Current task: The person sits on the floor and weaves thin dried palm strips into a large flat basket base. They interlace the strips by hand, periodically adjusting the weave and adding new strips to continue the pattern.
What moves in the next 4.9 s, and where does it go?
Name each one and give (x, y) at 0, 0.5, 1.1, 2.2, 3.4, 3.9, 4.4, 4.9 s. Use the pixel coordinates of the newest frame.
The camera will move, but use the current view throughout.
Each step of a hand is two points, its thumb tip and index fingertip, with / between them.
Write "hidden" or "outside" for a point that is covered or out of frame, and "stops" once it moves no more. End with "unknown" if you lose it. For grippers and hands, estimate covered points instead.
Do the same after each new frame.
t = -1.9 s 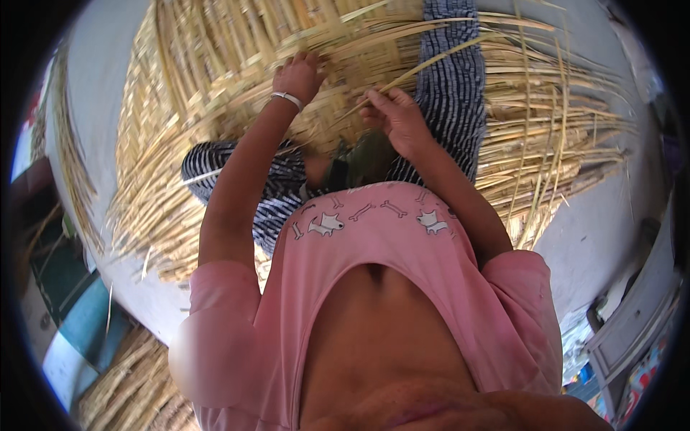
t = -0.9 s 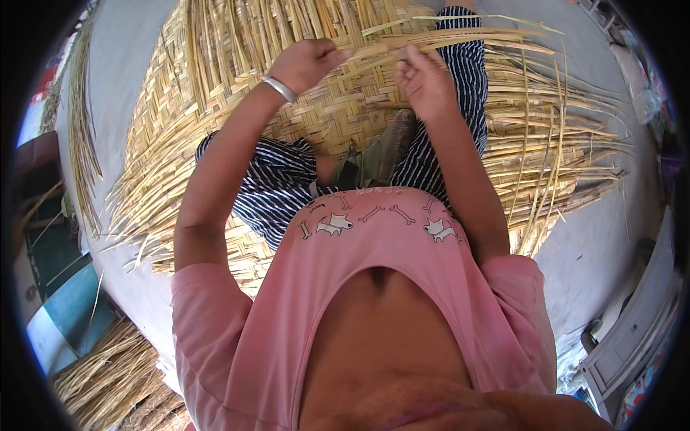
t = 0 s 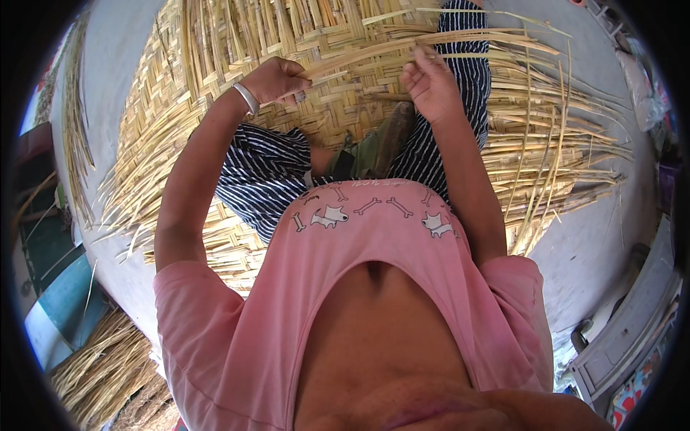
long dried palm strips: (361, 55) (345, 64) (327, 50) hidden (274, 32) (263, 38) (265, 39) (261, 44)
left hand: (311, 84)/(308, 88) (330, 83)/(324, 88) (289, 68)/(285, 65) (238, 29)/(240, 31) (257, 26)/(259, 30) (260, 27)/(266, 28) stops
right hand: (419, 53)/(417, 50) (368, 55)/(363, 56) (373, 39)/(372, 42) (313, 7)/(316, 13) (307, 6)/(312, 8) (278, 9)/(282, 9) (277, 12)/(278, 10) (275, 9)/(276, 7)

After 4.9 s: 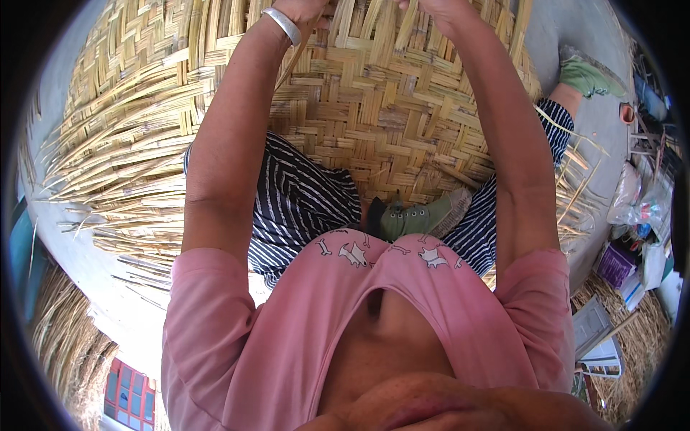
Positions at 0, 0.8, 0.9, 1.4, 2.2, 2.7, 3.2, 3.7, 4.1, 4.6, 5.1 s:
long dried palm strips: (326, 11) outside outside outside (379, 3) (380, 7) (392, 8) (390, 12) (383, 16) (382, 19) (419, 28)
left hand: outside outside outside outside (346, 14)/(358, 7) (329, 22)/(326, 16) (326, 12)/(328, 10) (318, 18)/(319, 6) (289, 11)/(289, 1) (306, 5)/(292, 5) (303, 13)/(284, 13)
right hand: outside outside outside outside outside outside (471, 13)/(465, 1) (474, 26)/(470, 17) (480, 34)/(474, 24) (491, 60)/(495, 49) (501, 53)/(499, 44)

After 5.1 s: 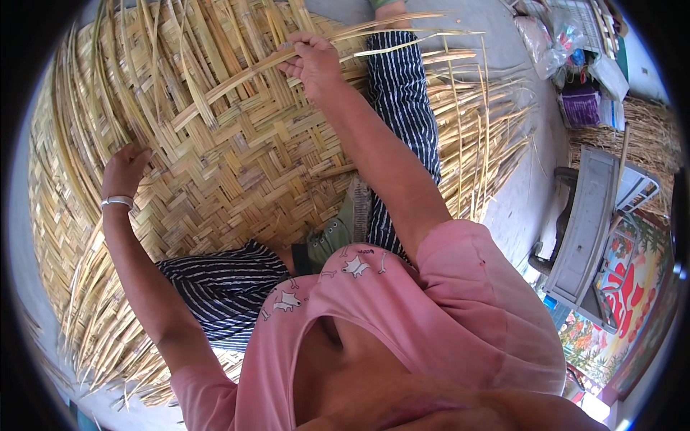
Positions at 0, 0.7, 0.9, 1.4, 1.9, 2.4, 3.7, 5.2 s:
long dried palm strips: (221, 89) (191, 113) (196, 118) (217, 109) (248, 95) (216, 92) (216, 100) (217, 99)
left hand: (146, 152)/(137, 160) (154, 147)/(146, 153) (157, 151)/(152, 154) (192, 122)/(189, 115) (242, 103)/(230, 103) (221, 96)/(215, 106) stops
right hand: (296, 42)/(290, 37) (242, 74)/(239, 67) (246, 82)/(241, 77) (245, 94)/(238, 82) (267, 99)/(254, 90) (246, 39)/(249, 35) (218, 9)/(225, 2) outside/(218, 5)

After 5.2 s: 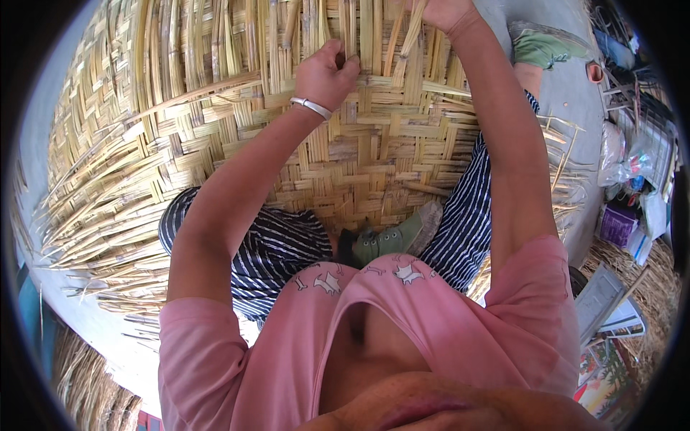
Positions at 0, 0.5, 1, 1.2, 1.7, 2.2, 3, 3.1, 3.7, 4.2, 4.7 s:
long dried palm strips: (345, 56) (345, 55) (357, 54) (364, 52) (394, 52) (399, 52) (363, 53) (361, 52) (359, 54) (358, 55) (361, 60)
left hand: (356, 60)/(343, 64) (358, 60)/(344, 63) (362, 61)/(353, 54) (360, 63)/(356, 56) (363, 58)/(359, 55) (354, 54)/(358, 44) (335, 81)/(335, 59) (334, 81)/(334, 59) (334, 81)/(338, 63) (334, 78)/(340, 65) (354, 83)/(347, 52)
right hand: outside (379, 5)/(383, 1) outside/(377, 12) (368, 1)/(366, 10) (442, 42)/(438, 38) (471, 73)/(465, 69) (444, 47)/(446, 45) (443, 44)/(447, 42) (442, 55)/(448, 51) (425, 62)/(431, 57) (415, 61)/(423, 65)

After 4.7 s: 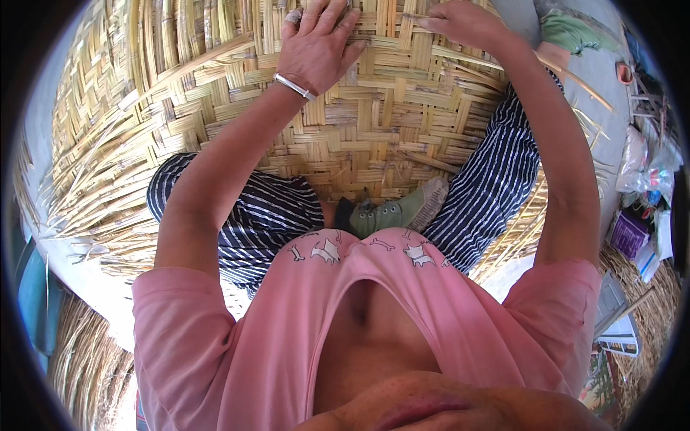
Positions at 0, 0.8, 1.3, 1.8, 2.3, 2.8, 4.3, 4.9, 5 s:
long dried palm strips: (370, 20) (371, 25) (373, 24) (370, 24) (374, 42) (301, 24) (217, 37) (210, 38) (210, 39)
left hand: (360, 44)/(354, 11) (357, 57)/(361, 19) (361, 55)/(361, 21) (358, 52)/(353, 16) (359, 52)/(356, 21) (306, 58)/(294, 33) (221, 39)/(225, 37) (219, 39)/(219, 41) (221, 39)/(220, 41)
right hand: (431, 26)/(440, 31) (430, 33)/(442, 33) (433, 30)/(443, 32) (419, 26)/(430, 35) (420, 37)/(432, 38) (349, 34)/(338, 14) (249, 33)/(250, 25) stops

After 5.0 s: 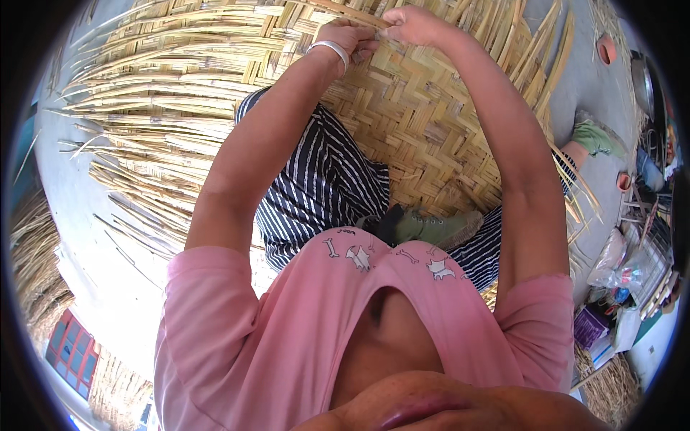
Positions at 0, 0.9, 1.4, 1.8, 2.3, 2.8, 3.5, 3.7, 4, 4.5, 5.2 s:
long dried palm strips: (370, 19) (380, 21) (377, 25) (384, 18) (380, 40) stops
short thin palm strip offcut: hidden hidden (420, 86) (382, 93) stops
left hand: (372, 26)/(367, 26) (375, 30)/(369, 22) (375, 105)/(382, 99) (362, 8)/(361, 12) (385, 1)/outside (387, 6)/(385, 2) (390, 2)/(394, 4) (398, 2)/(402, 1) outside (325, 5)/(327, 0) (244, 3)/outside
right hand: (388, 37)/(389, 34) (384, 33)/(384, 31) (379, 34)/(380, 30) (395, 34)/(397, 34) (398, 30)/(402, 30) (400, 30)/(401, 31) (390, 31)/(394, 31) (387, 35)/(393, 28) (384, 33)/(387, 24) (397, 44)/(396, 23) (388, 57)/(385, 34)

